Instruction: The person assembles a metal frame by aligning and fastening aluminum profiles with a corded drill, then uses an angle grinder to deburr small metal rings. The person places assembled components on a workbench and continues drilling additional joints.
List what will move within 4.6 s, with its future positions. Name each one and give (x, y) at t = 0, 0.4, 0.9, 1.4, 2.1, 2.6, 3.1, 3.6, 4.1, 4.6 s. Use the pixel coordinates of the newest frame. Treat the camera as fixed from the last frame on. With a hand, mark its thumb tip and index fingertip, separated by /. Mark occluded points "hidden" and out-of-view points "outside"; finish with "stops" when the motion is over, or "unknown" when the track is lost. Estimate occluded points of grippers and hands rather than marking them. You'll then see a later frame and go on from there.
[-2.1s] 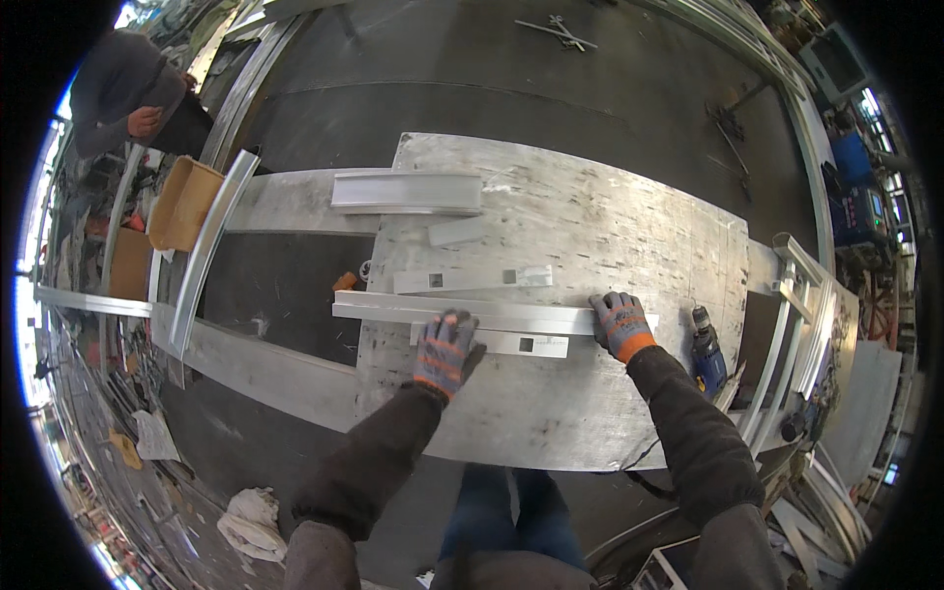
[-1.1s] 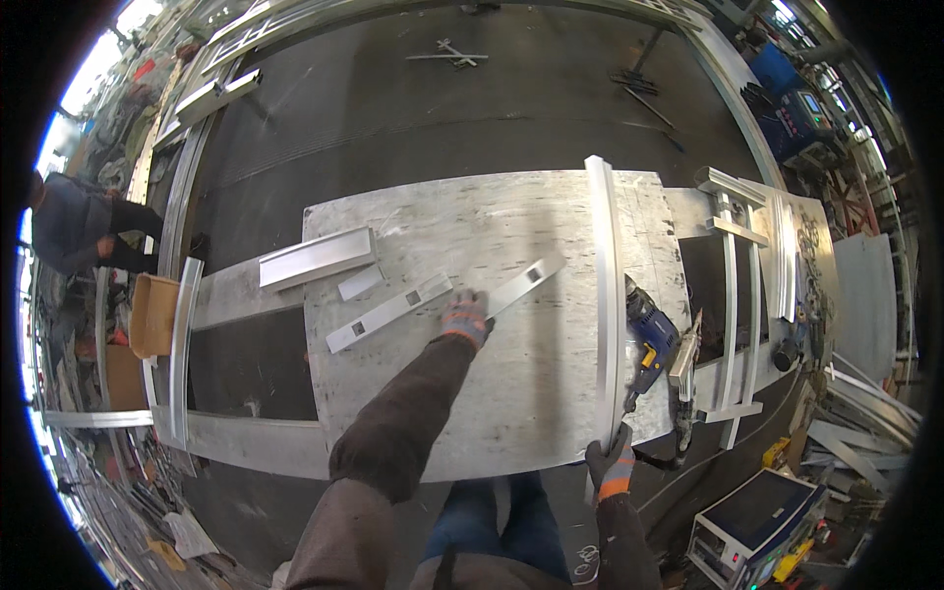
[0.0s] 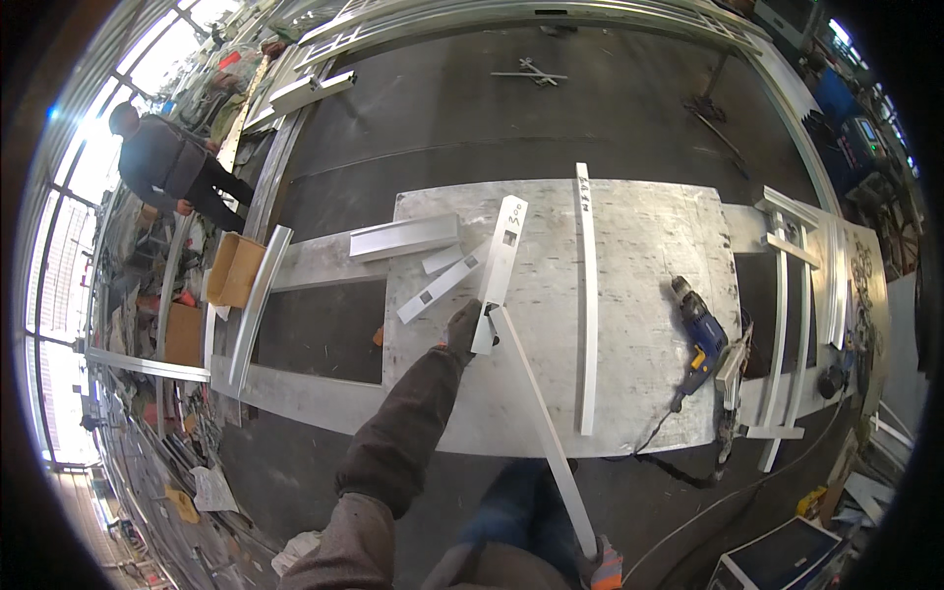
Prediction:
long plain aluminum square tube: (549, 435) (549, 478) (579, 492) (585, 488) (575, 481) (593, 461) (595, 460) (585, 460) (614, 463) (631, 473)
short aluminum crosspiece with two square holes: (499, 273) (556, 313) (541, 308) (555, 304) (538, 291) (564, 287) (585, 301) (588, 301) (672, 366) (733, 455)
left hand: (477, 301)/(491, 306) (504, 343)/(509, 339) (500, 356)/(508, 350) (504, 344)/(507, 331) (494, 327)/(499, 324) (505, 356)/(513, 325) (509, 362)/(524, 326) (506, 359)/(522, 315) (553, 400)/(552, 375) (577, 470)/(584, 428)
right hand: (583, 556)/(600, 534) outside/(595, 575) outside/(624, 585) outside/(638, 583) outside/(627, 586) (639, 585)/(652, 562) (630, 575)/(642, 561) (610, 581)/(630, 561) (624, 567)/(639, 553) (648, 556)/(641, 552)

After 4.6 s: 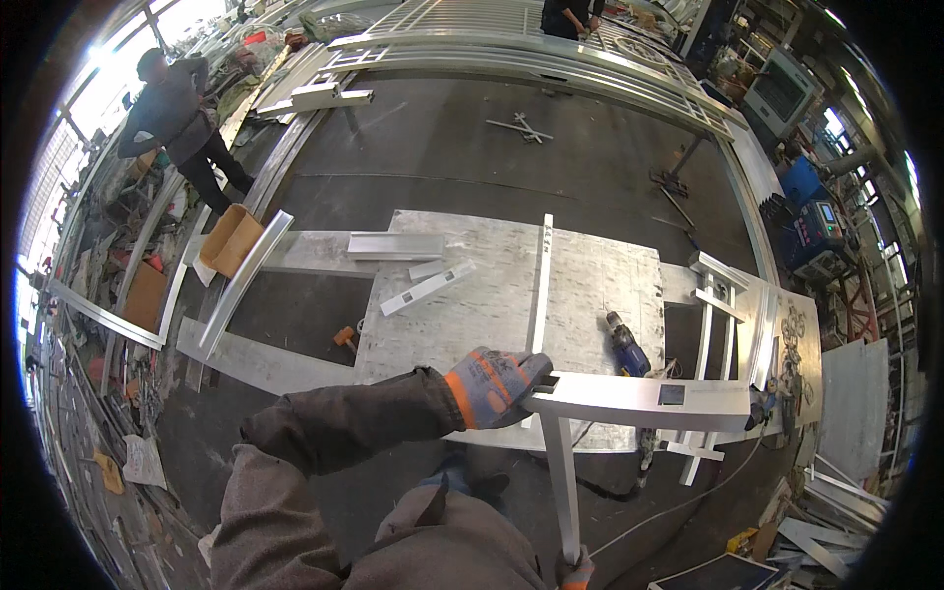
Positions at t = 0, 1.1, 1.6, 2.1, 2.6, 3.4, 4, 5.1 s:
long plain aluminum square tube: (562, 475) (565, 478) (544, 454) (552, 438) (553, 413) (554, 352) (540, 314) (486, 351)
long aluminum square tube with black writing: (540, 319) (540, 319) (540, 319) (540, 319) (540, 319) (540, 319) (540, 319) (549, 300)
short aluminum crosspiece with two square holes: (642, 401) (656, 420) (593, 331) (608, 334) (614, 317) (673, 314) (618, 330) (516, 322)
left hand: (530, 408)/(536, 375) (538, 444)/(544, 414) (501, 371)/(507, 350) (499, 354)/(503, 331) (504, 357)/(506, 331) (582, 313)/(577, 310) (555, 349)/(539, 327) (522, 334)/(523, 314)
right hand: (578, 550)/(571, 548) (569, 556)/(574, 544) (553, 563)/(570, 549) (550, 550)/(566, 537) (550, 540)/(567, 526) (549, 477)/(557, 468) (531, 443)/(538, 442) (538, 386)/(548, 377)

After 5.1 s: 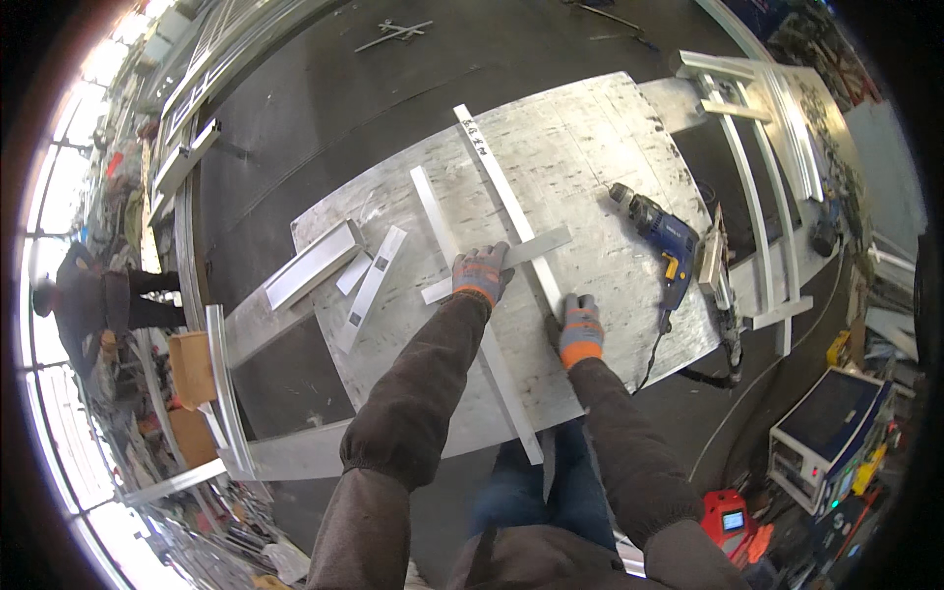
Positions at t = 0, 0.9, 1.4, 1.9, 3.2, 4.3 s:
long aluminum square tube with black writing: (519, 220) (554, 367) (577, 364) (580, 364) (566, 363) (562, 291)
left hand: (512, 275)/(501, 247) (507, 254)/(493, 229) (507, 262)/(495, 236) (512, 268)/(501, 242) (526, 272)/(509, 239) (524, 270)/(524, 245)
right hand: (567, 324)/(574, 307) (562, 488)/(572, 467) (591, 474)/(601, 456) (601, 460)/(609, 443) (584, 461)/(599, 444) (589, 414)/(601, 391)

